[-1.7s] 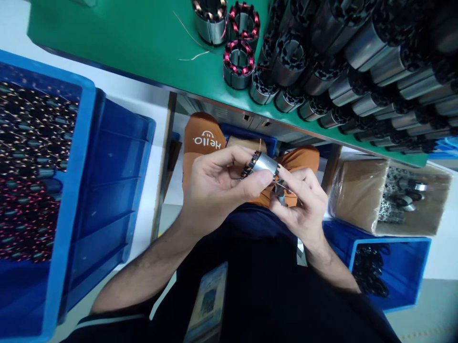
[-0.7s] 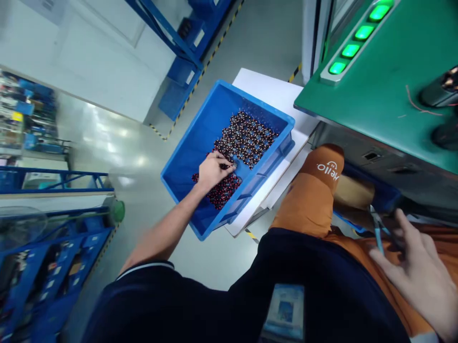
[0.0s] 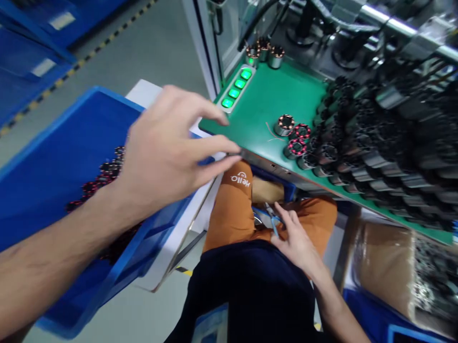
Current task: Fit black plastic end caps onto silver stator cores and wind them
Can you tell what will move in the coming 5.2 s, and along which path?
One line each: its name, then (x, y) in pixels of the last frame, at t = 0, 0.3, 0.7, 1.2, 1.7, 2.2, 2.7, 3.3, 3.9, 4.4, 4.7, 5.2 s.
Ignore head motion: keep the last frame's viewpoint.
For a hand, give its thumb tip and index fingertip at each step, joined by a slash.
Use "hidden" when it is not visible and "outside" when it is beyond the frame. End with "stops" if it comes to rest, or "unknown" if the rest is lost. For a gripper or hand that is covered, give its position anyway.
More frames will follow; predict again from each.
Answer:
blue-handled wire cutters: (273, 219) (285, 227) (314, 228) (306, 233) (302, 230) (301, 223) (305, 230) (308, 232) (291, 222) (282, 225) (276, 227) (290, 242)
red-wound stator: (295, 151) (293, 148) (303, 199) (288, 213) (285, 216) (285, 206) (301, 210) (303, 214) (98, 174) (129, 197) hidden hidden
left hand: (231, 163)/(227, 148) (290, 158)/(295, 153) (309, 207)/(309, 207) (304, 227)/(298, 220) (297, 223)/(290, 223) (294, 218)/(285, 212) (315, 217)/(302, 217) (314, 217)/(302, 216) (126, 180)/(105, 183) (144, 201)/(132, 202) (176, 165)/(164, 156) (288, 132)/(283, 129)
right hand: (272, 233)/(272, 202) (285, 243)/(282, 213) (305, 237)/(299, 228) (298, 242)/(295, 214) (297, 240)/(288, 214) (295, 233)/(289, 206) (300, 230)/(300, 208) (299, 231)/(300, 209) (287, 232)/(295, 205) unknown

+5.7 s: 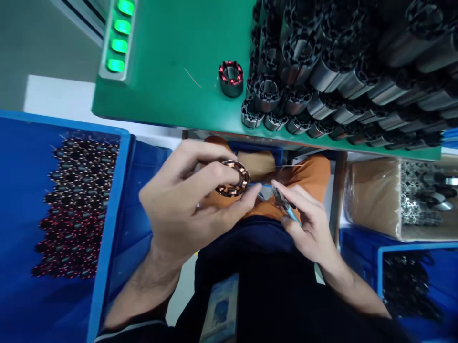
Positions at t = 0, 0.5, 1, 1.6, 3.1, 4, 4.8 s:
blue-handled wire cutters: (284, 203) (281, 202) (285, 193) (278, 199) (275, 183) (293, 198) (278, 203)
copper-wound stator: (232, 178) (246, 194) (247, 178) (260, 182) (90, 205) hidden hidden
red-wound stator: (231, 78) (231, 78) (231, 78) (231, 78) (231, 78) (197, 84) (242, 191)
left hand: (251, 188)/(244, 188) (268, 194)/(250, 201) (264, 191)/(251, 186) (272, 187)/(265, 188) (110, 209)/(84, 205) (232, 110)/(206, 93) (263, 191)/(249, 195)
right hand: (284, 213)/(268, 182) (280, 217)/(262, 181) (282, 206)/(268, 175) (277, 201)/(270, 175) (271, 199)/(275, 168) (289, 212)/(282, 187) (276, 217)/(258, 187)

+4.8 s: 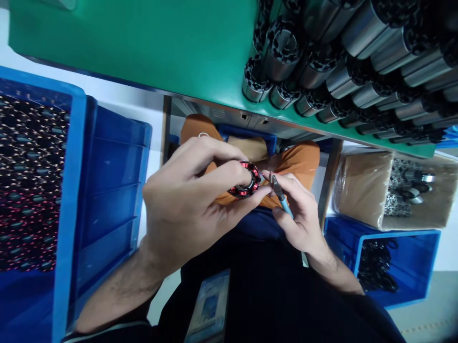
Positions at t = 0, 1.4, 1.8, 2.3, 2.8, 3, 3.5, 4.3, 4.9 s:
blue-handled wire cutters: (281, 194) (283, 189) (274, 171) (263, 175) (201, 194) (100, 31) outside hidden hidden
red-wound stator: (243, 179) (264, 165) (230, 147) (1, 226) (63, 213) hidden hidden hidden hidden
left hand: (269, 181)/(251, 185) (295, 166)/(265, 179) (248, 143)/(234, 159) (49, 210)/(39, 214) (84, 205)/(74, 211) (19, 231)/(26, 221) (253, 236)/(261, 225) (395, 202)/(390, 201) (392, 206)/(393, 208)
right hand: (274, 209)/(260, 175) (274, 188)/(269, 165) (266, 183)/(263, 153) (262, 189)/(264, 157) (212, 229)/(177, 174) (127, 116)/outside (311, 187)/(313, 160) (339, 235)/(341, 232) (367, 240)/(364, 235)

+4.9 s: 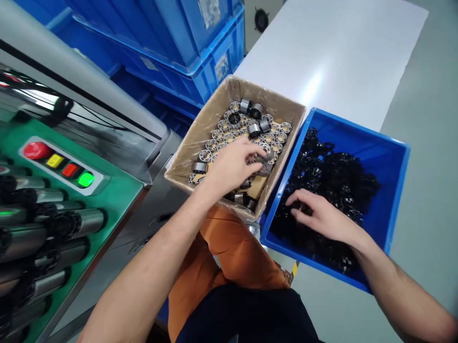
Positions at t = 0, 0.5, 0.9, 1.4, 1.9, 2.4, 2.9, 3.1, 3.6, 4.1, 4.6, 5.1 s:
silver stator core: (262, 162) (260, 168) (266, 173) (256, 172) (263, 179) (284, 205) (266, 174) (267, 176) (272, 180) (252, 180) (254, 193) (254, 193)
silver stator core: hidden (254, 184) (261, 191) (258, 192) (261, 196) (260, 193) (259, 191) hidden hidden hidden (243, 183) (247, 176)
black plastic end cap: (296, 205) (299, 186) (286, 169) (263, 173) (271, 180) (286, 199) (267, 183) (272, 180) (257, 180) (246, 180) hidden hidden
black plastic end cap: hidden hidden hidden hidden hidden (306, 190) (287, 175) (286, 177) (282, 182) hidden hidden hidden
left hand: (258, 165)/(265, 160) (270, 158)/(263, 157) (265, 164)/(273, 174) (258, 160)/(270, 154) (266, 170)/(280, 162) (312, 212)/(299, 199) (276, 174)/(277, 162) (269, 166)/(278, 173) (276, 170)/(288, 166) (256, 181)/(256, 174) (257, 166)/(256, 172) (257, 164)/(250, 155)
right hand: (291, 214)/(288, 208) (294, 185)/(296, 182) (276, 171)/(269, 159) (263, 190)/(259, 173) (265, 196)/(270, 174) (323, 163)/(308, 164) (287, 168)/(290, 164) (278, 173)/(288, 167) (279, 176)/(285, 179) (285, 200)/(285, 188) (284, 226)/(279, 206) (297, 204)/(301, 194)

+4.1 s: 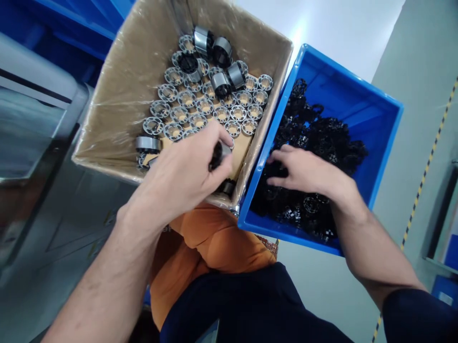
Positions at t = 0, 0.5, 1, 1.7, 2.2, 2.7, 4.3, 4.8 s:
silver stator core: (222, 156) (228, 174) (228, 174) hidden hidden hidden hidden hidden
silver stator core: hidden (209, 161) (213, 151) (234, 167) (232, 158) (231, 158) (242, 161) (230, 172)
black plastic end cap: hidden hidden (295, 170) (269, 160) (254, 146) (253, 156) (256, 166) (233, 161)
black plastic end cap: hidden hidden hidden (301, 138) (288, 164) hidden (289, 162) (269, 158)
left hand: (229, 157)/(229, 147) (227, 133)/(228, 145) (226, 130)/(214, 117) (271, 164)/(263, 170) (253, 148)/(253, 163) (206, 120)/(245, 159) (254, 145)/(261, 159) (283, 177)/(252, 171)
right hand: (268, 177)/(268, 163) (268, 207)/(262, 185) (282, 181)/(287, 170) (300, 110)/(286, 137) (254, 172)/(273, 153) (243, 178)/(250, 171) (233, 195)/(240, 147) (262, 180)/(258, 149)

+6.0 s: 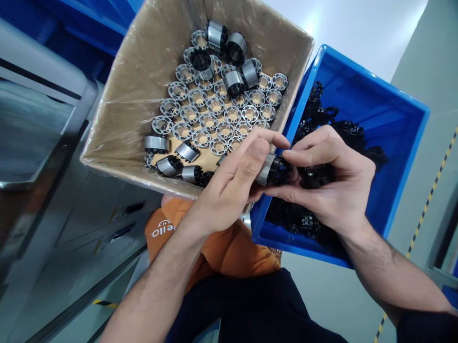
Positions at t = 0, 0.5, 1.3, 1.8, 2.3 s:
silver stator core: (266, 170) (262, 168) (203, 161) (168, 341) outside
black plastic end cap: (280, 171) (270, 175) hidden hidden hidden
left hand: (266, 143)/(286, 149) (270, 138)/(290, 163) (207, 164)/(208, 152) (171, 333)/(178, 327) unknown
right hand: (258, 196)/(281, 165) (253, 191)/(270, 177) (298, 163)/(293, 156) (290, 168)/(284, 157) outside

